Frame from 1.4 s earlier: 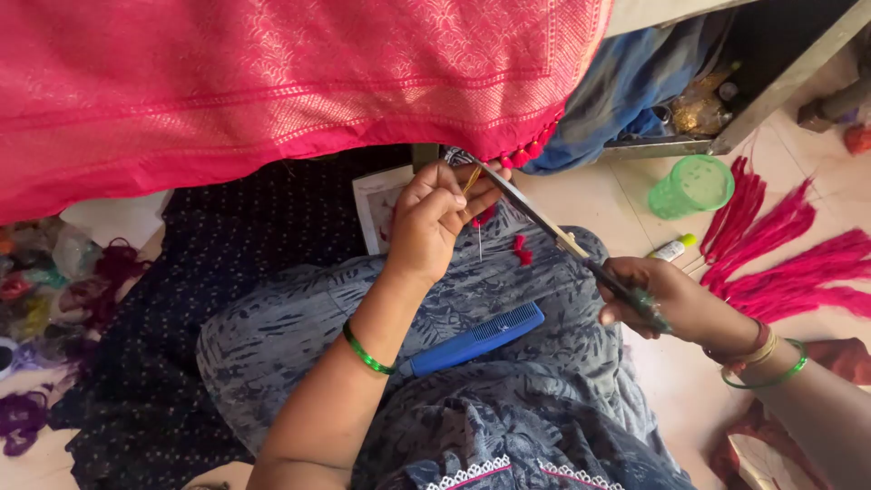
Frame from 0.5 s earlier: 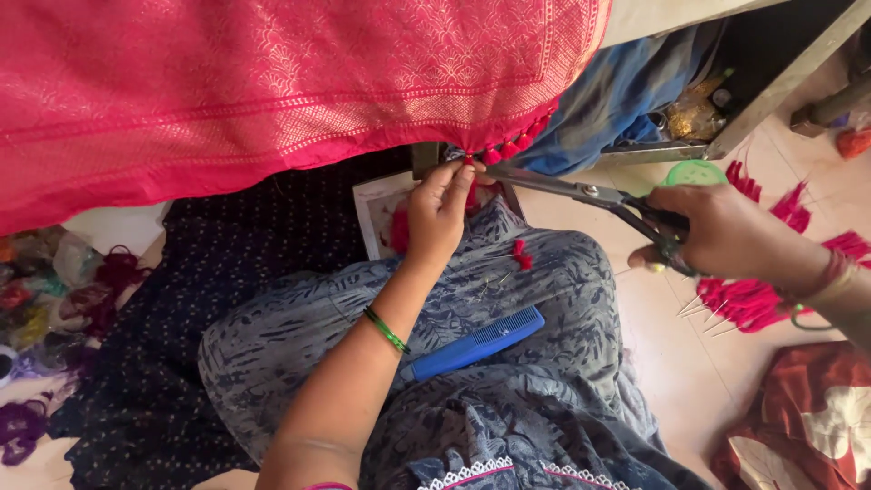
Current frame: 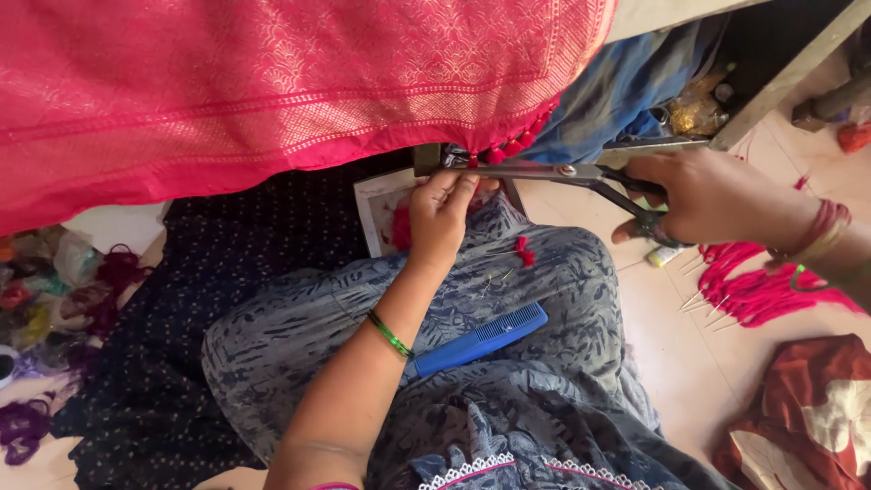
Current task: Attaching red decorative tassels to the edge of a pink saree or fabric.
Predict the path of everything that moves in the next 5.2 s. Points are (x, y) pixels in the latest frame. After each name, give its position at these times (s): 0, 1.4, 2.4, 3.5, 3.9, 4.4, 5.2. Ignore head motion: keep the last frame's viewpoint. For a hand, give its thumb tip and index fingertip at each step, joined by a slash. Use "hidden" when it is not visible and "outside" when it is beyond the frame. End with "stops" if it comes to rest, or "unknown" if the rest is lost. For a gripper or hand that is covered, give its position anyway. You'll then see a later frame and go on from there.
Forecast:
black-handled scissors: (578, 174) (531, 346) stops
red thread bundle with needle: (474, 191) (445, 209) (520, 163) (649, 191) (509, 225) (718, 215) (639, 269)
pink saree with gold pattern: (306, 86) (306, 86) (306, 86) (306, 86) (306, 86) (306, 86) (383, 55)
left hand: (472, 175)/(484, 173) (441, 192)/(457, 196) (510, 297)/(509, 256) (395, 216)/(367, 202) (519, 267)/(519, 253) (432, 224)/(422, 195) (466, 139)/(483, 139)
right hand: (612, 246)/(636, 189) (514, 282)/(511, 266) (540, 152)/(535, 150) (717, 165)/(725, 145) (510, 244)/(507, 236) (755, 193)/(749, 178) (598, 243)/(602, 234)

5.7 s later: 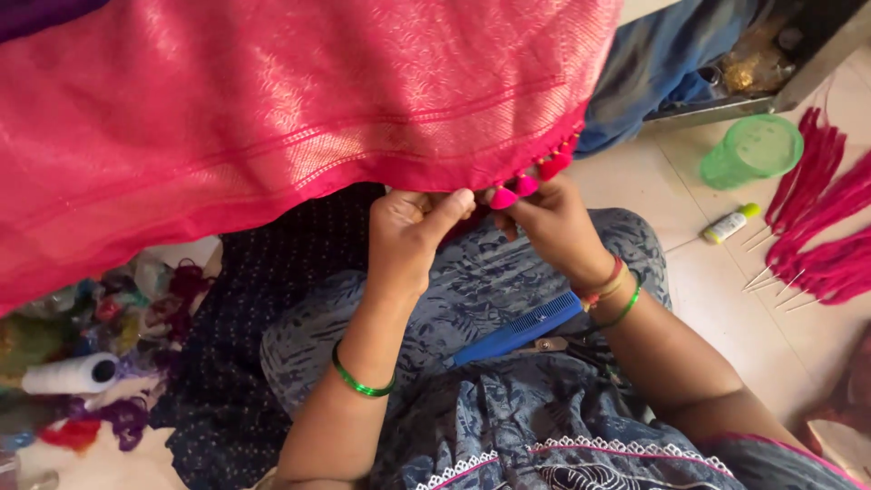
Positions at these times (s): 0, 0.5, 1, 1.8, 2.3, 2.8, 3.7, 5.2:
blue plastic comb: (520, 329) (520, 329) (520, 329) (520, 329) (520, 329) (520, 329) (520, 329) (578, 210)
red thread bundle with needle: hidden hidden hidden (506, 199) (579, 74) (614, 201) (489, 198) (479, 201)
pink saree with gold pattern: (299, 106) (307, 115) (313, 111) (287, 113) (301, 116) (322, 114) (305, 105) (305, 120)
left hand: (462, 193)/(464, 187) (482, 200)/(486, 200) (490, 197)/(502, 199) (493, 179)/(518, 180) (482, 171)/(502, 161) (512, 202)/(509, 191) (475, 205)/(482, 202) (479, 166)/(490, 169)
right hand: (495, 196)/(487, 196) (496, 203)/(491, 201) (536, 204)/(553, 198) (567, 136)/(575, 134) outside unknown

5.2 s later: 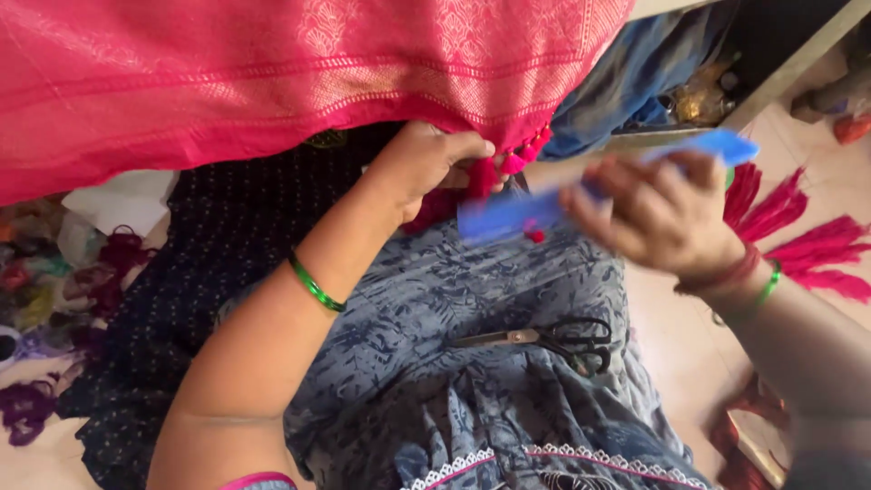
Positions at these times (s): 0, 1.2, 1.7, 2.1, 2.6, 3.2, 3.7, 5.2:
blue plastic comb: (599, 188) (571, 153) (571, 183) (578, 168) (544, 244) (476, 314) stops
red thread bundle with needle: (480, 181) (473, 196) (480, 180) (479, 172) (475, 199) (496, 217) (493, 173) (485, 174)
pink saree with gold pattern: (313, 71) (301, 59) (301, 65) (306, 68) (308, 65) (311, 59) (295, 68) (283, 60)
left hand: (486, 145)/(495, 151) (488, 139)/(495, 151) (484, 141)/(491, 149) (484, 140)/(491, 153) (486, 146)/(494, 153) (504, 184)/(495, 178) (495, 176)/(494, 173) (489, 179)/(486, 174)
right hand: (582, 196)/(558, 190) (565, 168)/(541, 154) (558, 189)/(539, 186) (559, 177)/(542, 176) (542, 262)/(522, 251) (509, 159)/(497, 158) (511, 159)/(490, 154) (502, 152)/(478, 149)

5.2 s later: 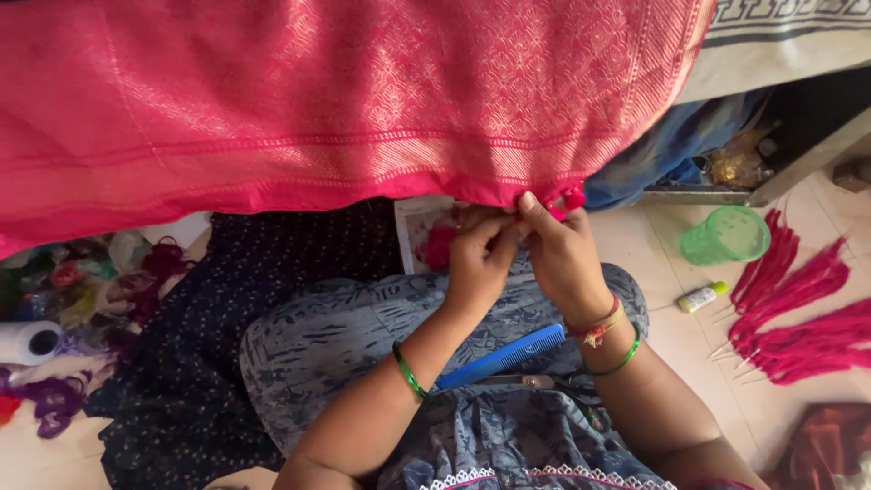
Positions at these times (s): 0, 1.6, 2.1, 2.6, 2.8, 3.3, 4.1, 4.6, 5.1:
red thread bundle with needle: (519, 218) (521, 248) (534, 239) (535, 230) (533, 233) (528, 239) (519, 250) (508, 251) (501, 255)
pink saree with gold pattern: (347, 103) (360, 106) (364, 107) (370, 111) (372, 115) (355, 118) (361, 123) (350, 118) (350, 124)
thin gold thread: hidden hidden (534, 270) hidden hidden hidden (543, 236) hidden hidden
left hand: (521, 223)/(519, 218) (531, 219)/(528, 219) (527, 220)/(536, 223) (523, 213)/(531, 215) (535, 229)/(545, 231) (526, 221)/(538, 230) (519, 224)/(527, 232) (516, 229)/(520, 227) (509, 220)/(506, 210)

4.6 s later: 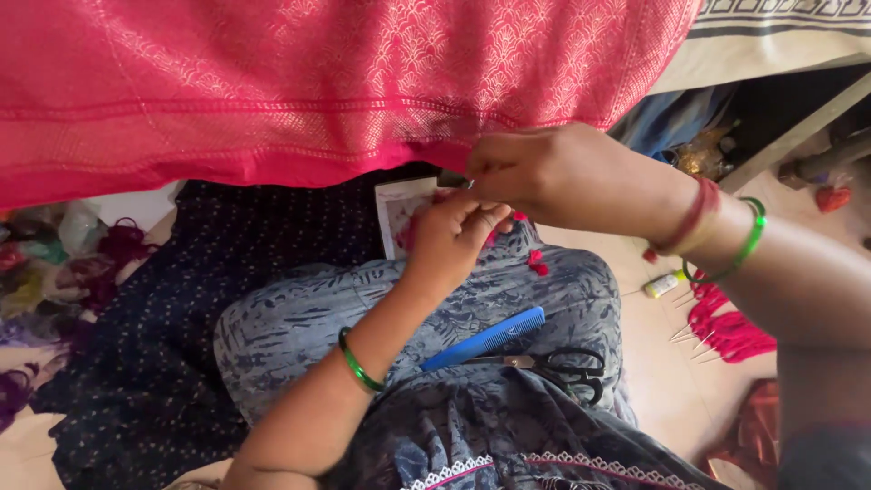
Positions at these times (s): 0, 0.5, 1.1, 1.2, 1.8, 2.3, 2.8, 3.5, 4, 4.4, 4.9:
red thread bundle with needle: (495, 231) (494, 233) (493, 235) (495, 235) (504, 236) (517, 218) (532, 198) (527, 216) (528, 214) (542, 214) (567, 213)
pink saree with gold pattern: (333, 88) (337, 94) (351, 85) (358, 81) (346, 83) (362, 84) (358, 78) stops
thin gold thread: hidden hidden (514, 216) (512, 209) hidden hidden hidden (511, 186) (510, 189) (518, 195) (513, 195)
left hand: (504, 209)/(507, 208) (500, 197)/(498, 187) (497, 206)/(496, 202) (499, 206)/(496, 201) (501, 211)/(500, 211) (503, 208)/(496, 203) (515, 192)/(508, 188) (503, 185)/(495, 187) (503, 191)/(495, 191) (518, 204)/(513, 196) (508, 203)/(506, 201)
right hand: (510, 202)/(476, 194) (502, 180)/(493, 166) (555, 231)/(533, 218) (552, 228)/(519, 215) (520, 205)/(512, 185) (543, 209)/(508, 192) (536, 179)/(530, 168) (525, 185)/(525, 189) (521, 187)/(524, 192) (529, 195)/(533, 189) (529, 204)/(524, 185)

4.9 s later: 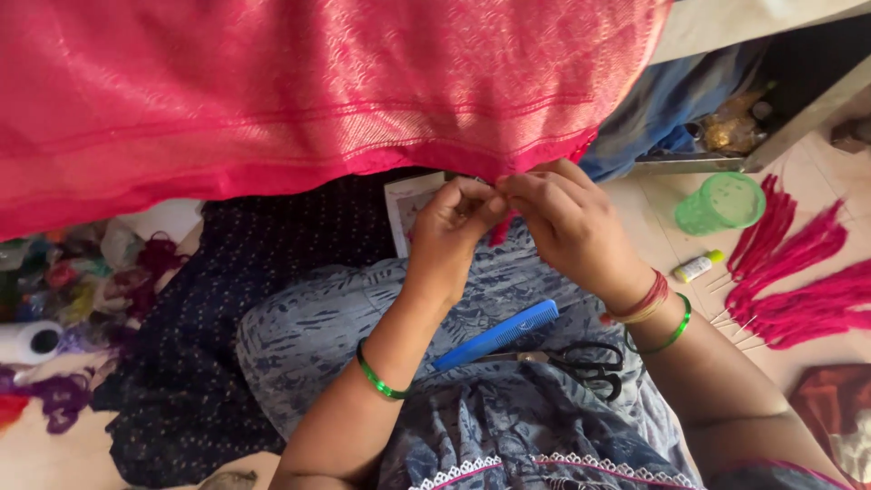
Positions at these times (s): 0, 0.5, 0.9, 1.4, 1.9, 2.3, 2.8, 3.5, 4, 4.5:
thin gold thread: (502, 195) (514, 202) (512, 199) (512, 201) (513, 203) (516, 200) (520, 196) (514, 192) (520, 188) (521, 188)
left hand: (500, 202)/(498, 201) (504, 207)/(504, 207) (496, 203)/(498, 203) (486, 203)/(486, 201) (503, 210)/(503, 208) (509, 221)/(508, 219) (533, 233)/(529, 219) (498, 201)/(494, 192) (502, 188)/(492, 193) (520, 202)/(519, 197)
right hand: (517, 203)/(510, 185) (529, 201)/(528, 187) (531, 195)/(533, 182) (501, 203)/(496, 185) (523, 209)/(522, 194) (534, 167)/(529, 154) (531, 206)/(531, 201) (541, 192)/(540, 182) (562, 192)/(539, 183) (544, 190)/(534, 180)

